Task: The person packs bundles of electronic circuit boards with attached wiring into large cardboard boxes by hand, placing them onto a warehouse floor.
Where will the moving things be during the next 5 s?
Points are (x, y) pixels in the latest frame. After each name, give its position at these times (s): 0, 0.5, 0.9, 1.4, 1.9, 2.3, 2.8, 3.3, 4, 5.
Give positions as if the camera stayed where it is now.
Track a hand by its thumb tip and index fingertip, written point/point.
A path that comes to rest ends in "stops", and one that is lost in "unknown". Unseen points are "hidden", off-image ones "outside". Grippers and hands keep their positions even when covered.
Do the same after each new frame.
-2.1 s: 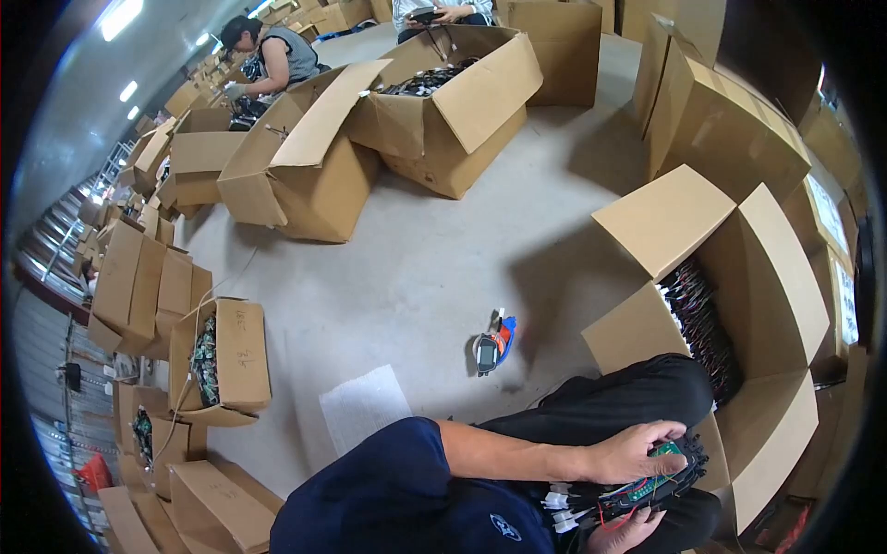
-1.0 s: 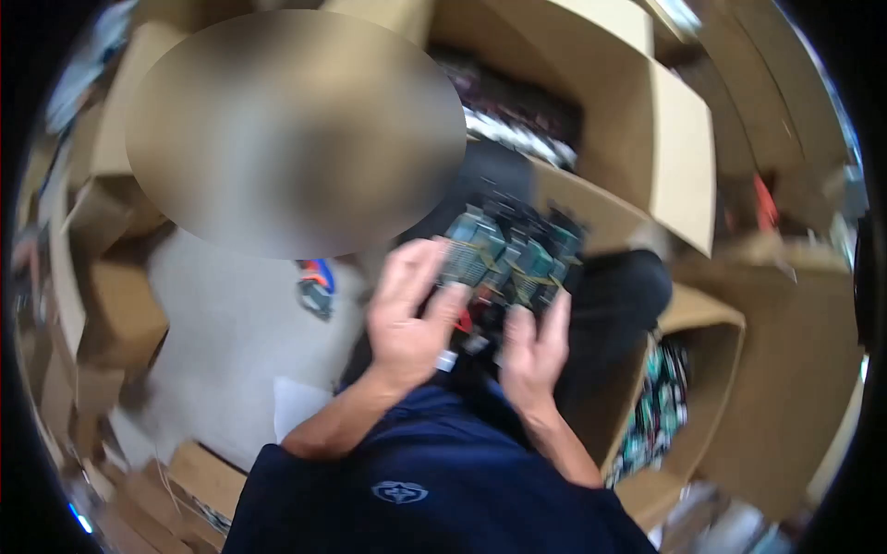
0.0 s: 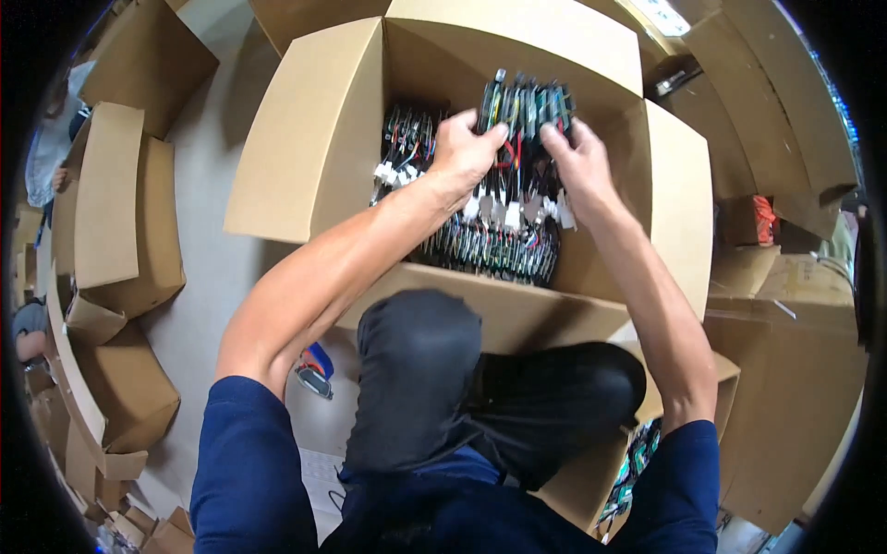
bundle of wired circuit boards: (525, 118) (472, 145) (466, 146) (463, 142) (465, 149) (473, 144) (473, 144) hidden hidden hidden
left hand: (508, 131)/(512, 127) (459, 149)/(455, 144) (449, 145)/(442, 140) (443, 147)/(445, 133) (476, 148)/(479, 126) (471, 147)/(470, 128) outside/(618, 545) (481, 312)/(478, 273) (461, 290)/(458, 256) (525, 321)/(533, 295)
right hand: (545, 131)/(542, 125) (489, 147)/(499, 136) (480, 148)/(497, 142) (476, 150)/(492, 145) (476, 153)/(490, 138) (486, 167)/(501, 148) (555, 312)/(556, 281) (601, 310)/(603, 302) (654, 401)/(678, 382) (719, 433)/(729, 428)

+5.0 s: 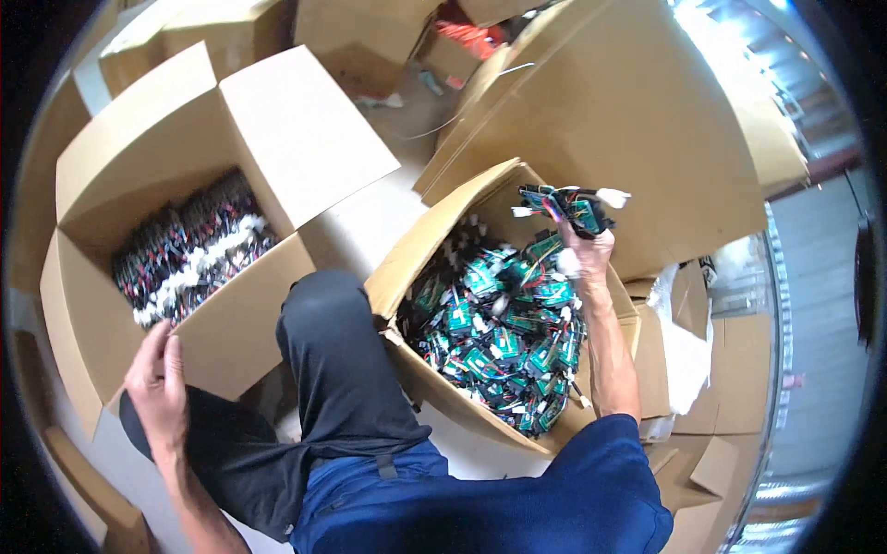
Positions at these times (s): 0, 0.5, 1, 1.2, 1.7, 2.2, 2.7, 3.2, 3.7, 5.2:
bundle of wired circuit boards: (571, 211) (464, 282) (399, 270) (364, 262) (377, 260) (357, 304) (329, 299) (271, 398) (281, 369) (299, 381)
left hand: (174, 341)/(167, 320) (458, 271)/(474, 275) (419, 278)/(414, 253) (367, 257)/(367, 244) (387, 257)/(388, 240) (341, 302)/(367, 281) (294, 313)/(335, 278) (200, 395)/(245, 325) (218, 356)/(300, 312) (235, 368)/(270, 358)
right hand: (558, 224)/(563, 210) (521, 296)/(525, 262) (411, 338)/(435, 273) (409, 304)/(432, 224) (545, 247)/(555, 157) (386, 190)/(380, 175) (361, 341)/(386, 246) (303, 472)/(294, 335) (522, 289)/(523, 250) (580, 278)/(573, 268)

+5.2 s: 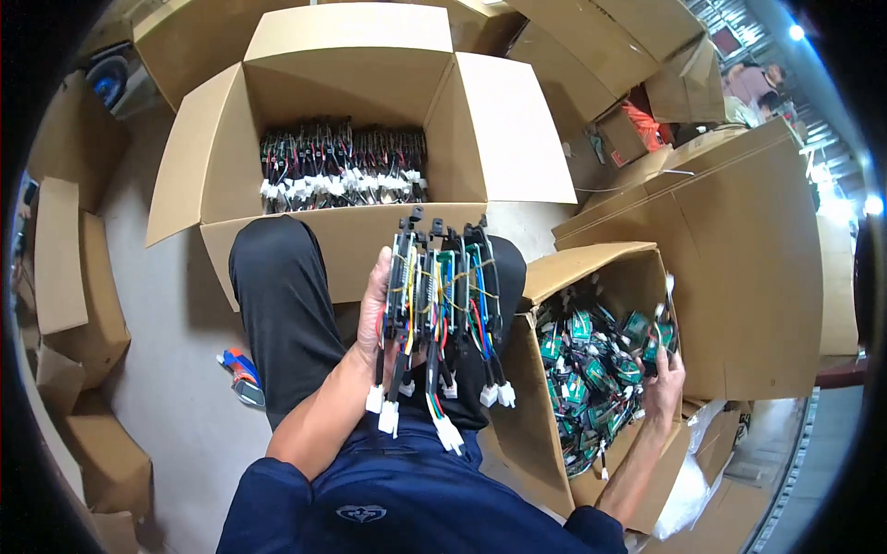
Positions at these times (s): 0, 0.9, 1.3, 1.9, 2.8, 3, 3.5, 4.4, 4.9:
bundle of wired circuit boards: (439, 287) (421, 295) (347, 297) (338, 277) (375, 102) (382, 155) (372, 144) hidden hidden
left hand: (388, 244)/(429, 254) (359, 244)/(451, 248) (286, 256)/(384, 247) (281, 251)/(329, 253) (357, 109)/(350, 116) (369, 160)/(368, 166) (360, 145)/(357, 148) (389, 146)/(399, 134) (334, 180)/(353, 162)
right hand: (665, 348)/(662, 339) (555, 347)/(523, 329) (553, 304)/(522, 275) (385, 313)/(398, 269) (388, 106)/(391, 111) (391, 150)/(397, 156) (385, 144)/(393, 138) (399, 132)/(414, 128) (629, 229)/(614, 241)

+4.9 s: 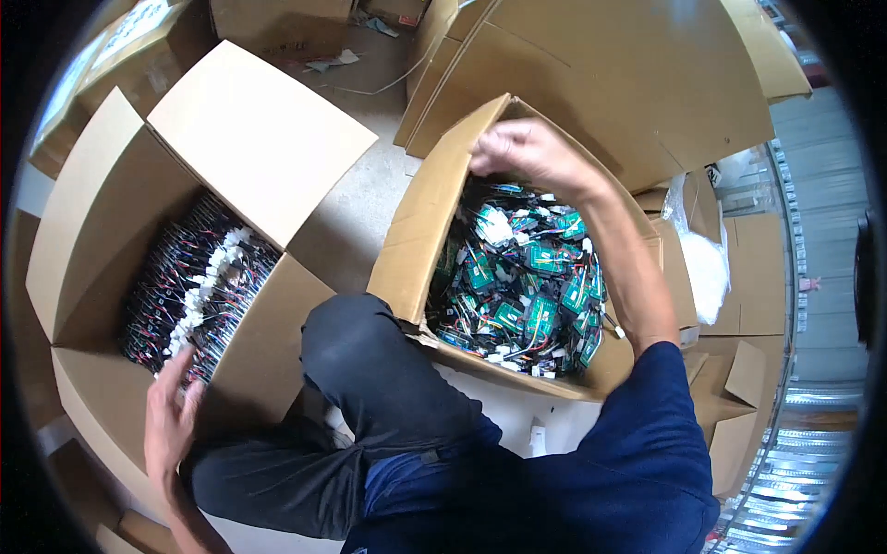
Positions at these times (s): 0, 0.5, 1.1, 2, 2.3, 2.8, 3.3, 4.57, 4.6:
bundle of wired circuit boards: hidden hidden hidden (567, 312) (562, 294) (577, 279) (560, 290) (399, 383) (397, 381)
left hand: (195, 389)/(186, 352) (218, 382)/(208, 356) (237, 342)/(234, 333) (506, 289)/(588, 281) (481, 267)/(546, 265) (531, 272)/(580, 274) (465, 307)/(540, 297) (337, 405)/(418, 340) (335, 404)/(412, 338)
right hand: (483, 137)/(474, 157) (438, 198)/(452, 188) (288, 193)/(276, 167) (570, 353)/(587, 350) (551, 453)/(543, 402) (610, 279)/(590, 258) (613, 275)/(594, 250) (530, 322)/(538, 267) (538, 291)/(552, 255)

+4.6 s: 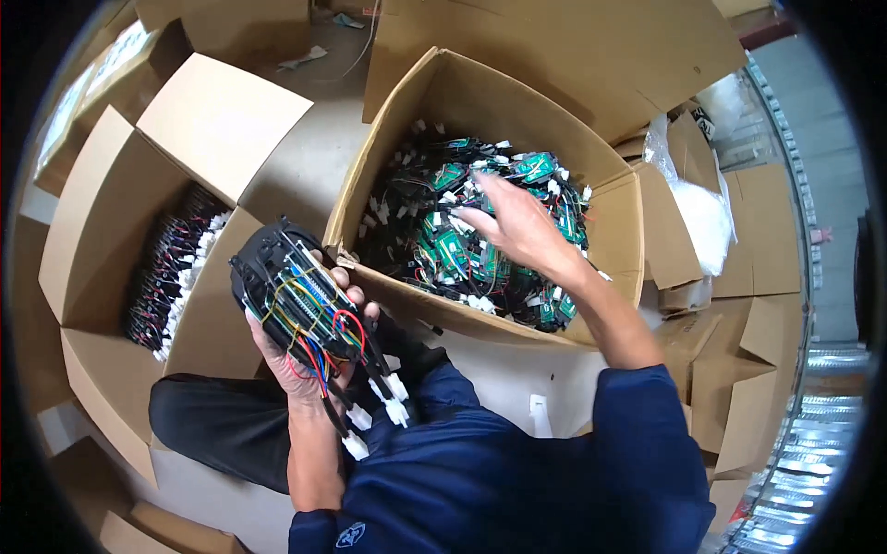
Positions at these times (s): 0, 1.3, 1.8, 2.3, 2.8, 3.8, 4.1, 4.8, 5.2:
bundle of wired circuit boards: (295, 295) (218, 352) (200, 363) (211, 368) (209, 419) (109, 218) (178, 193) (192, 201) (189, 205)
left hand: (236, 311)/(312, 256) (177, 378)/(224, 299) (173, 392)/(172, 349) (187, 410)/(206, 368) (182, 445)/(186, 433) (107, 243)/(110, 237) (179, 209)/(181, 205) (194, 222)/(187, 221) (192, 220)/(181, 204)
right hand: (461, 216)/(477, 181) (473, 185)/(481, 158) (218, 377)/(174, 282) (247, 386)/(221, 323) (245, 436)/(221, 386) (121, 217)/(122, 200) (184, 193)/(189, 176) (202, 201)/(201, 192) (199, 204)/(199, 195)

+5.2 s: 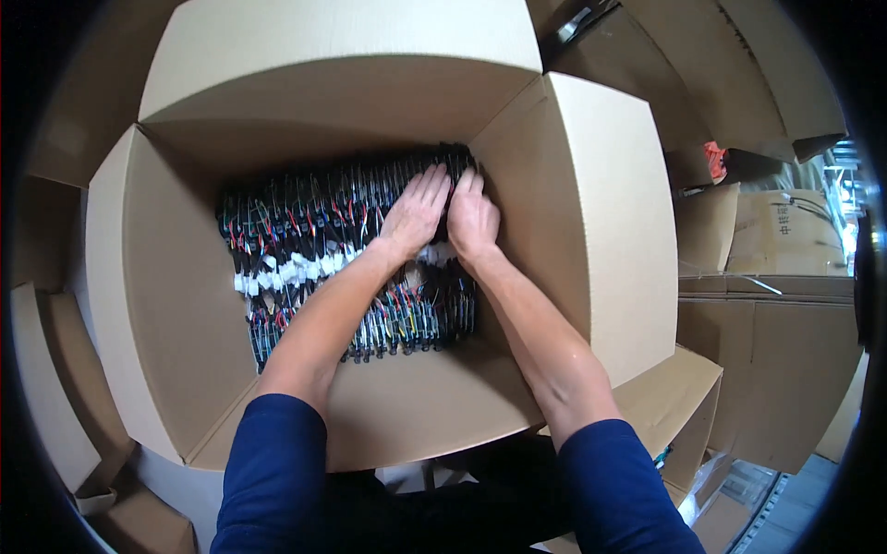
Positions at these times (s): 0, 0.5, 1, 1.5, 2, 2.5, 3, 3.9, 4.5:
bundle of wired circuit boards: hidden hidden hidden (613, 484) (631, 486) (633, 485) (686, 513) outside (583, 541)
left hand: (438, 202)/(447, 171) (432, 212)/(439, 197) (336, 432)/(356, 389) (359, 446)/(362, 401) (333, 446)/(338, 404) (338, 447)/(343, 405) (524, 548)/(546, 529) outside/(624, 539) outside/(625, 523)
right hand: (458, 192)/(466, 181) (440, 219)/(444, 205) (692, 471)/(691, 469) (644, 467)/(645, 474) (634, 484)/(641, 483) (655, 466)/(655, 473) (709, 511)/(705, 512) outside/(654, 548) outside

